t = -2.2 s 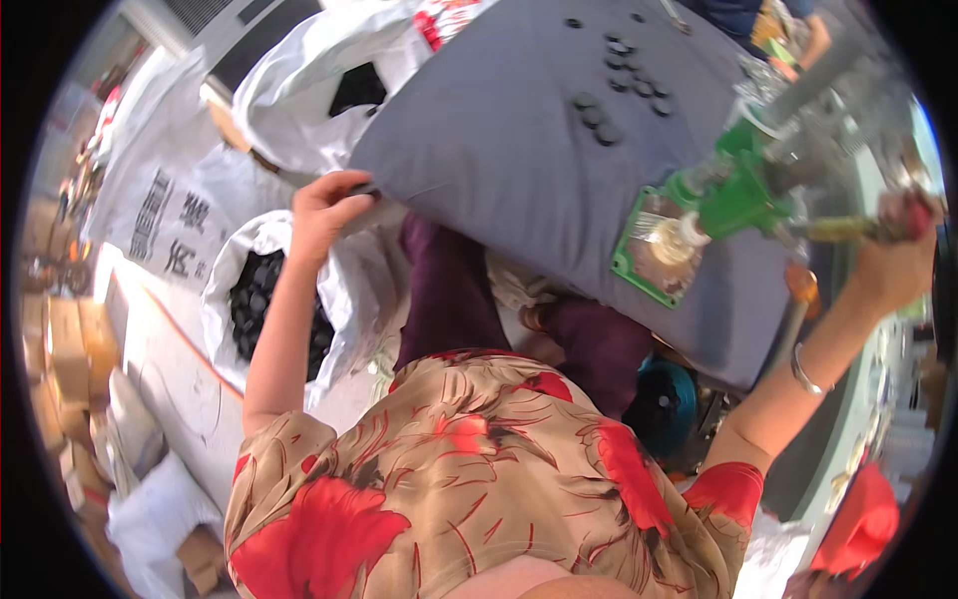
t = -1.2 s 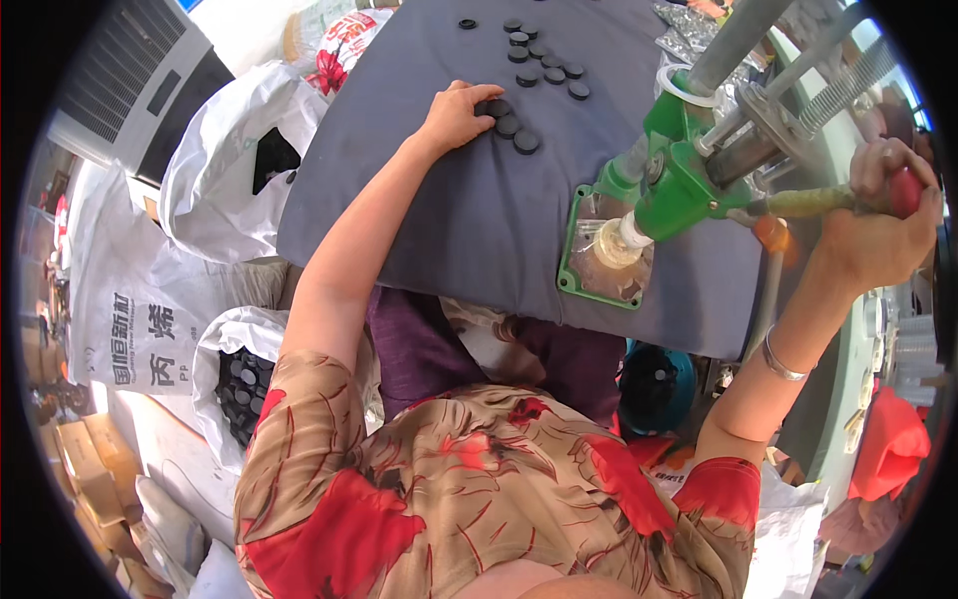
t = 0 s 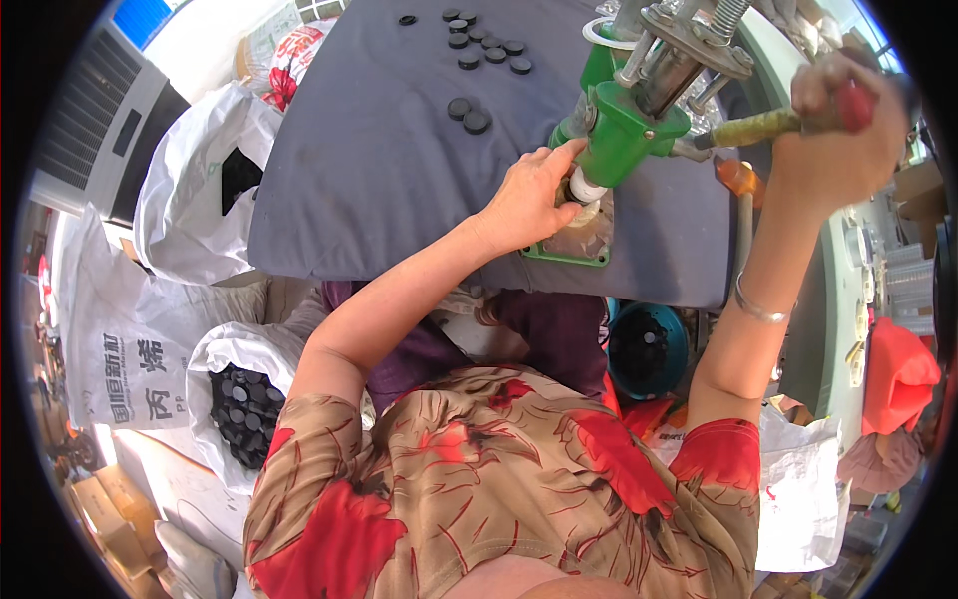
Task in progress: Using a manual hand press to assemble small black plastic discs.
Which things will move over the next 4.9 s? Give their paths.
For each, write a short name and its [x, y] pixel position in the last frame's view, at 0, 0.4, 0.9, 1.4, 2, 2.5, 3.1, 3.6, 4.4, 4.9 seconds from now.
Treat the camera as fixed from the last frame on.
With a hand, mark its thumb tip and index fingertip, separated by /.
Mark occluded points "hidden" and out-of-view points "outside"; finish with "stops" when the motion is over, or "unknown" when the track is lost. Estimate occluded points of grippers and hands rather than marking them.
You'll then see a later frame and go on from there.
press lever with red knob: [778, 124] [732, 234] [725, 234] [764, 112] [769, 110] [767, 111] [767, 111] [741, 214] [761, 186] [761, 143]
black plastic disc: [567, 192] [564, 189] [562, 188] [275, 297] hidden hidden hidden hidden hidden hidden
black plastic disc: [460, 109] [460, 109] [460, 109] [460, 109] [460, 109] [457, 106] [565, 190] [567, 185] [557, 179] [246, 348]
left hand: [574, 205]/[581, 145] [576, 208]/[580, 142] [579, 207]/[579, 142] [278, 307]/[275, 286] [429, 128]/[438, 91] [464, 121]/[463, 78] [571, 206]/[584, 146] [577, 201]/[578, 143] [576, 202]/[577, 143] [244, 357]/[243, 342]
right hand: [869, 102]/[841, 62] [773, 363]/[760, 329] [769, 344]/[743, 312] [833, 47]/[815, 32] [867, 70]/[825, 37] [869, 79]/[828, 42] [832, 68]/[827, 42] [820, 339]/[807, 301] [872, 228]/[840, 193] unknown

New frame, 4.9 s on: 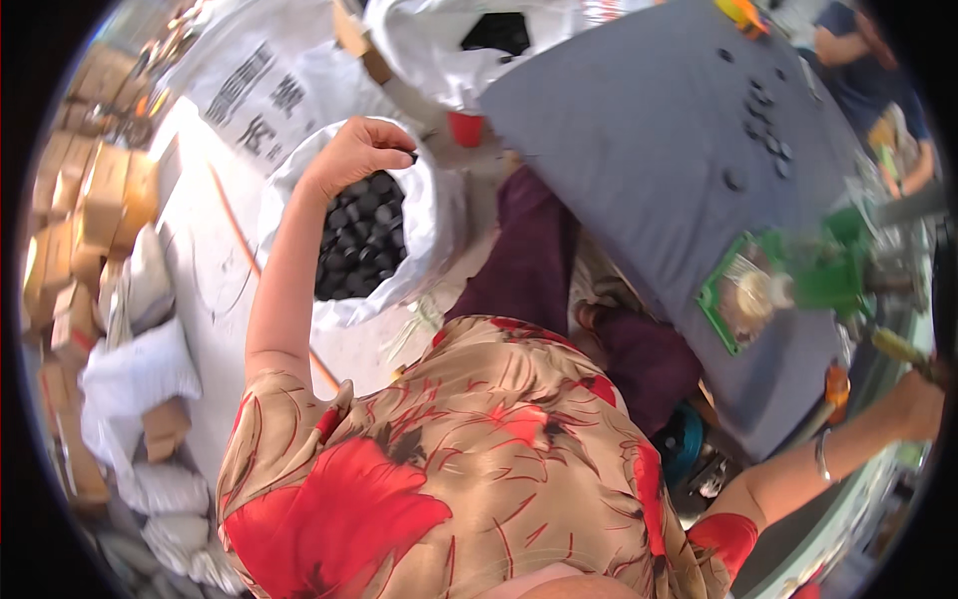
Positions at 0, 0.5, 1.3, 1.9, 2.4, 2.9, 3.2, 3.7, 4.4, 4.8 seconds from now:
press lever with red knob: [894, 367] [904, 347] [907, 347] [905, 352] [860, 394] [822, 398] [857, 396] [850, 391] [859, 394] [906, 343]
black plastic disc: [733, 178] [733, 178] [731, 182] [753, 281] [752, 276] [751, 273] [753, 274] [752, 275] [754, 272] [581, 139]
left hand: [405, 160]/[413, 149] [611, 112]/[616, 99] [728, 195]/[752, 164] [750, 297]/[787, 263] [750, 299]/[786, 259] [747, 299]/[786, 262] [749, 297]/[788, 260] [750, 294]/[788, 253] [754, 300]/[786, 260] [561, 150]/[573, 133]

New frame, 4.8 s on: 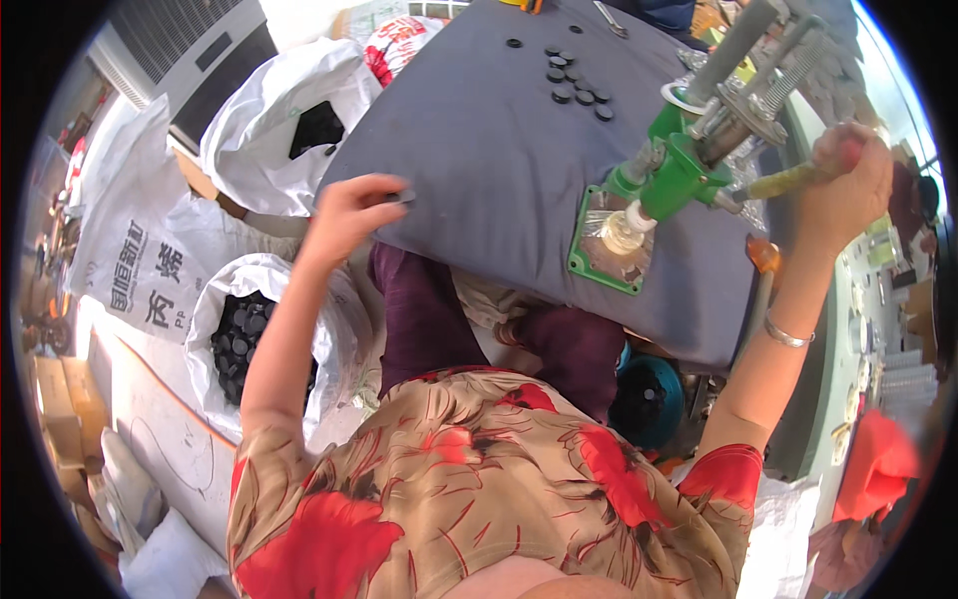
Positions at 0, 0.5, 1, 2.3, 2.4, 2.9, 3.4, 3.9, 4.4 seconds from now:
press lever with red knob: [789, 180] [788, 179] [794, 180] [777, 228] [778, 233] [722, 285] [781, 213] [786, 179] [791, 178]
black plastic disc: [561, 94] [561, 94] [558, 94] [615, 220] [615, 221] [613, 222] [604, 208] hidden hidden
left hand: [391, 215]/[396, 194] [351, 172]/[348, 145] [557, 106]/[550, 74] [623, 240]/[631, 181] [623, 240]/[631, 181] [620, 246]/[633, 183] [605, 224]/[610, 172] [263, 299]/[263, 290] [534, 87]/[529, 57]
right hand: [872, 141]/[849, 127] [866, 143]/[850, 124] [876, 159]/[858, 137] [853, 289]/[850, 268] [848, 300]/[844, 278] [693, 370]/[692, 357] [864, 227]/[847, 213] [871, 144]/[845, 125] [874, 158]/[853, 138]

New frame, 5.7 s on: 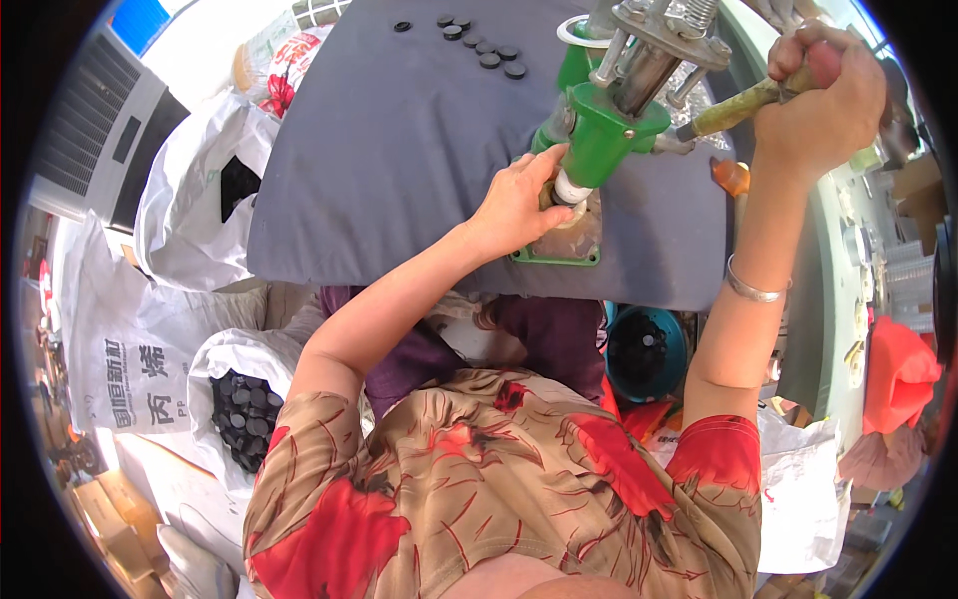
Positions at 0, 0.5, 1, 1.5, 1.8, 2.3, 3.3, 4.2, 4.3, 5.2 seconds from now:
press lever with red knob: [744, 105] [733, 195] [683, 246] [740, 185] [742, 105] [748, 106] [753, 104] [739, 104] [738, 104] [715, 211]
black plastic disc: [549, 195] [548, 193] [547, 193] [536, 193] [275, 291] hidden hidden hidden hidden hidden
black plastic disc: [452, 31] [452, 31] [452, 31] [452, 31] [452, 31] [452, 31] hidden [474, 145] [491, 156] [550, 189]
left hand: [567, 214]/[568, 148] [572, 213]/[567, 147] [570, 218]/[569, 146] [553, 207]/[548, 147] [282, 303]/[279, 276] [262, 224]/[253, 209] [456, 96]/[457, 79] [472, 156]/[461, 110] [486, 167]/[479, 117] [568, 208]/[564, 147]
right hand: [817, 55]/[811, 34] [845, 311]/[825, 265] [701, 373]/[689, 337] [836, 228]/[815, 210] [827, 29]/[803, 13] [855, 58]/[809, 31] [874, 82]/[830, 40] [815, 35]/[788, 19] [815, 36]/[790, 19] [787, 349]/[773, 300]

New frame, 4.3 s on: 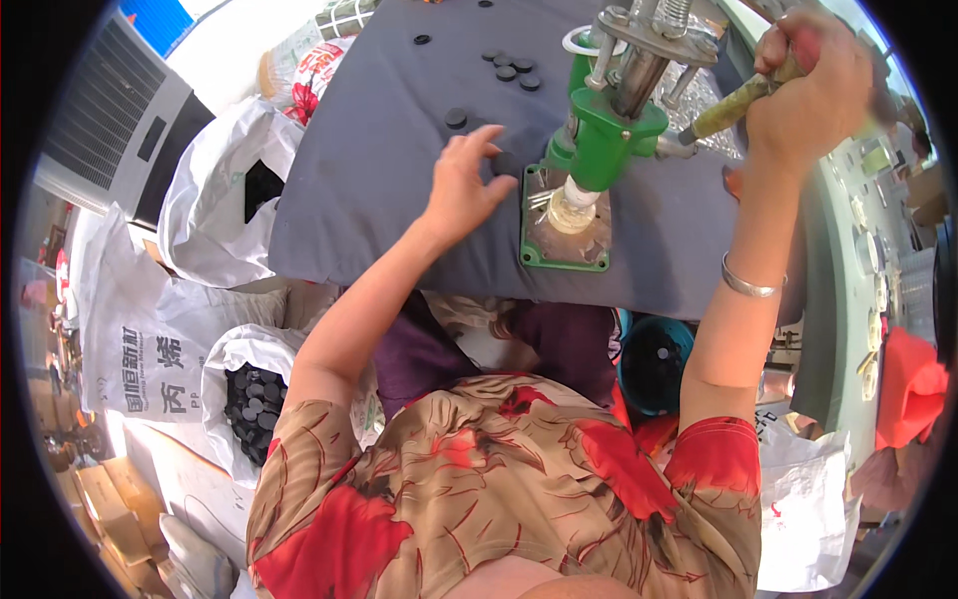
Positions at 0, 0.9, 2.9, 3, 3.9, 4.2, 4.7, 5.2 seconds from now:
press lever with red knob: [735, 105] [712, 210] [753, 160] [751, 150] [740, 102] [744, 103] [736, 101] [727, 189]
black plastic disc: [504, 165] [564, 196] [493, 189] [466, 193] hidden hidden hidden hidden
black plastic disc: [455, 118] [455, 118] [455, 118] [455, 118] [455, 118] [448, 115] [559, 197] [556, 196]
left hand: [500, 176]/[493, 127] [578, 216]/[575, 156] [485, 206]/[487, 172] [455, 209]/[461, 181] [453, 129]/[450, 91] [458, 129]/[448, 89] [570, 216]/[574, 152] [575, 214]/[575, 150]
right hand: [805, 29]/[779, 15] [787, 347]/[773, 298] [829, 151]/[800, 135] [847, 123]/[813, 105] [832, 35]/[795, 20] [842, 49]/[794, 20] unknown

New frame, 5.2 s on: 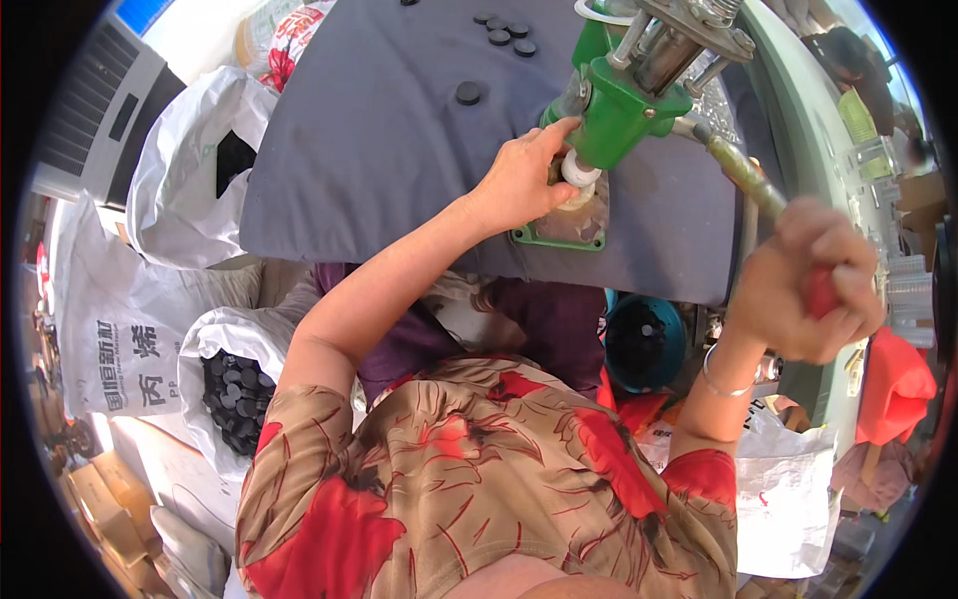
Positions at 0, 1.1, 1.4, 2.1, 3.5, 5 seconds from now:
press lever with red knob: [756, 186] [774, 93] [775, 94] [773, 99] [698, 228] [774, 99]
black plastic disc: [557, 171] [221, 323] hidden hidden hidden hidden
black plastic disc: [469, 93] [469, 93] [469, 93] [471, 91] [554, 176] hidden
left hand: [572, 189]/[575, 122] [234, 320]/[232, 303] [228, 304]/[214, 288] [470, 105]/[466, 64] [565, 195]/[573, 127] [362, 112]/[356, 78]

